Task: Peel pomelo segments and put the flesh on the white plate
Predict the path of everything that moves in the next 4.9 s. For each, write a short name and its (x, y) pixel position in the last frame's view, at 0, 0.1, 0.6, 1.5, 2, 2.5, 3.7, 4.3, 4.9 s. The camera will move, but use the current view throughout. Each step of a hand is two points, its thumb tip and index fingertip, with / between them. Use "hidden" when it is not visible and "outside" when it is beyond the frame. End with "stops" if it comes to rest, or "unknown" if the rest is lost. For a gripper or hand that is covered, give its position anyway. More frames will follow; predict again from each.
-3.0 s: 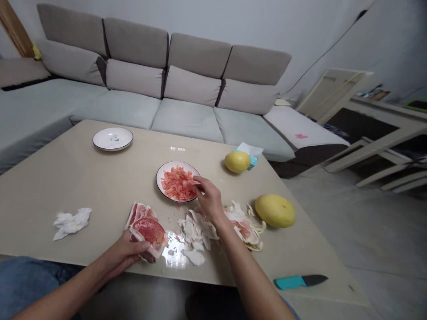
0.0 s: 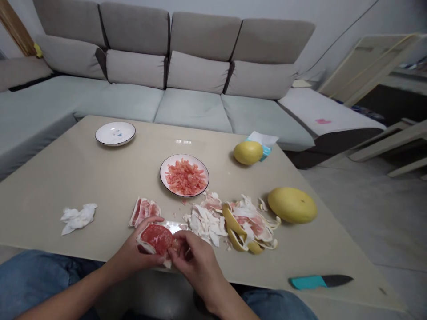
large pomelo chunk with red flesh and white pith: (156, 241) (156, 241) (156, 240) (157, 239) (158, 240) (159, 240) (164, 239) (176, 248) (176, 260)
left hand: (166, 258)/(164, 220) (167, 259)/(163, 221) (167, 258)/(163, 220) (166, 254)/(162, 217) (168, 256)/(162, 218) (165, 255)/(161, 214) (164, 238)/(161, 216) (173, 262)/(175, 235) (173, 277)/(184, 254)
right hand: (173, 250)/(171, 241) (173, 250)/(171, 242) (171, 245)/(174, 241) (173, 243)/(175, 242) (176, 248)/(173, 248) (185, 239)/(186, 239) (166, 249)/(168, 231) (178, 250)/(177, 233) (176, 261)/(177, 262)

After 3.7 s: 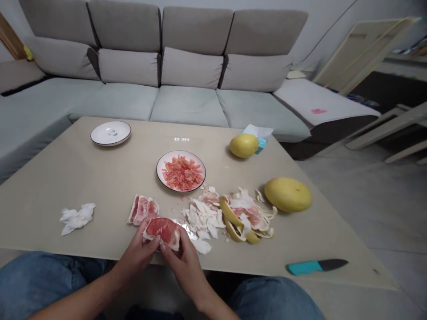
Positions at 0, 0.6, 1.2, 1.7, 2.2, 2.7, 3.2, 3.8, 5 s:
large pomelo chunk with red flesh and white pith: (161, 233) (173, 241) (173, 252) (175, 245) (175, 246) (176, 243) (175, 245) (174, 236) (173, 246)
left hand: (161, 232)/(158, 212) (170, 255)/(172, 229) (170, 268)/(181, 247) (168, 260)/(177, 231) (172, 261)/(181, 235) (171, 259)/(178, 231) (169, 258)/(177, 231) (170, 243)/(175, 235) unknown
right hand: (163, 243)/(165, 225) (175, 243)/(174, 227) (174, 254)/(175, 255) (176, 239)/(175, 240) (178, 239)/(174, 233) (178, 238)/(175, 235) (178, 236)/(175, 241) (172, 251)/(183, 215) (172, 258)/(177, 220)

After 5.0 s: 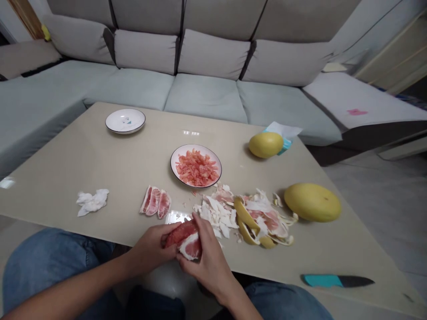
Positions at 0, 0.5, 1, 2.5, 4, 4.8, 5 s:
large pomelo chunk with red flesh and white pith: (186, 240) (186, 248) (186, 243) (211, 231) (192, 218) stops
small piece of pomelo flesh: hidden hidden hidden (167, 230) (178, 236) stops
right hand: (185, 252)/(192, 215) (188, 261)/(191, 223) (189, 255)/(191, 220) (215, 245)/(200, 219) (186, 236)/(183, 233) (189, 239)/(181, 234) (187, 240)/(182, 236)

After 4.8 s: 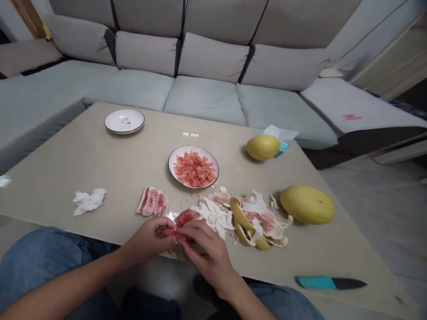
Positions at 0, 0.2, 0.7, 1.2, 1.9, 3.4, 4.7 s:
left hand: (180, 240)/(175, 237) (181, 241)/(176, 238) (177, 237)/(173, 233) (181, 234)/(179, 231) (176, 233)/(175, 238) (173, 231)/(176, 235) (179, 240)/(179, 242)
right hand: (184, 239)/(176, 234) (182, 240)/(178, 236) (186, 229)/(184, 223) (185, 228)/(183, 224) (183, 235)/(180, 227) (180, 237)/(180, 229) (184, 240)/(180, 236)

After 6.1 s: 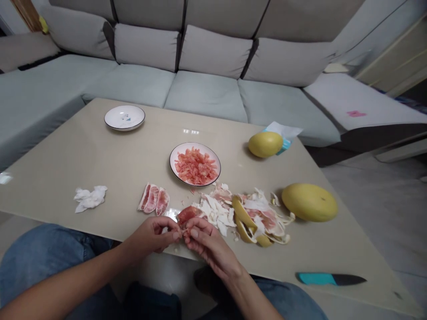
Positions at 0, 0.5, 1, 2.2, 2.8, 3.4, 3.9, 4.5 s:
small piece of pomelo flesh: (181, 234) (177, 232) (171, 225) (175, 229) (172, 224) (175, 229) (175, 230) (176, 233)
left hand: (183, 233)/(179, 237) (180, 230)/(175, 232) (176, 222)/(172, 227) (179, 232)/(175, 235) (174, 226)/(176, 229) (178, 228)/(179, 230) (175, 229)/(177, 233) (175, 237)/(177, 241)
right hand: (189, 230)/(187, 228) (196, 219)/(193, 218) (198, 197)/(192, 188) (207, 181)/(199, 177) (216, 172)/(208, 158) (177, 235)/(175, 229) (179, 236)/(176, 230) (178, 235)/(177, 234)

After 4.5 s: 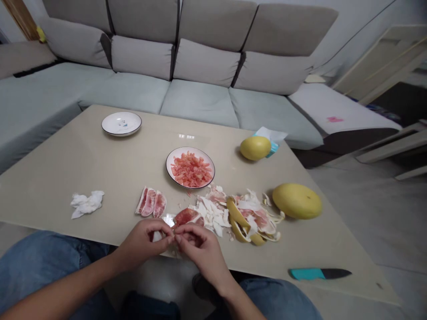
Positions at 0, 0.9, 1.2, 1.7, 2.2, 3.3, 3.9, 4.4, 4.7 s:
small piece of pomelo flesh: (173, 234) (172, 237) (171, 236) (172, 236) (168, 225) (226, 195) (205, 214) (190, 218) (189, 225)
left hand: (173, 238)/(174, 242) (175, 232)/(171, 236) (173, 232)/(170, 235) (174, 234)/(171, 237) (172, 225)/(167, 230) (228, 202)/(223, 200) (205, 217)/(207, 204) (194, 224)/(189, 213) (189, 227)/(187, 222)
right hand: (175, 236)/(174, 235) (175, 241)/(174, 235) (175, 240)/(176, 238) (172, 242)/(174, 241) (194, 196)/(193, 198) (251, 205)/(244, 202) (213, 215)/(206, 207) (196, 217)/(190, 222) (192, 220)/(188, 229)

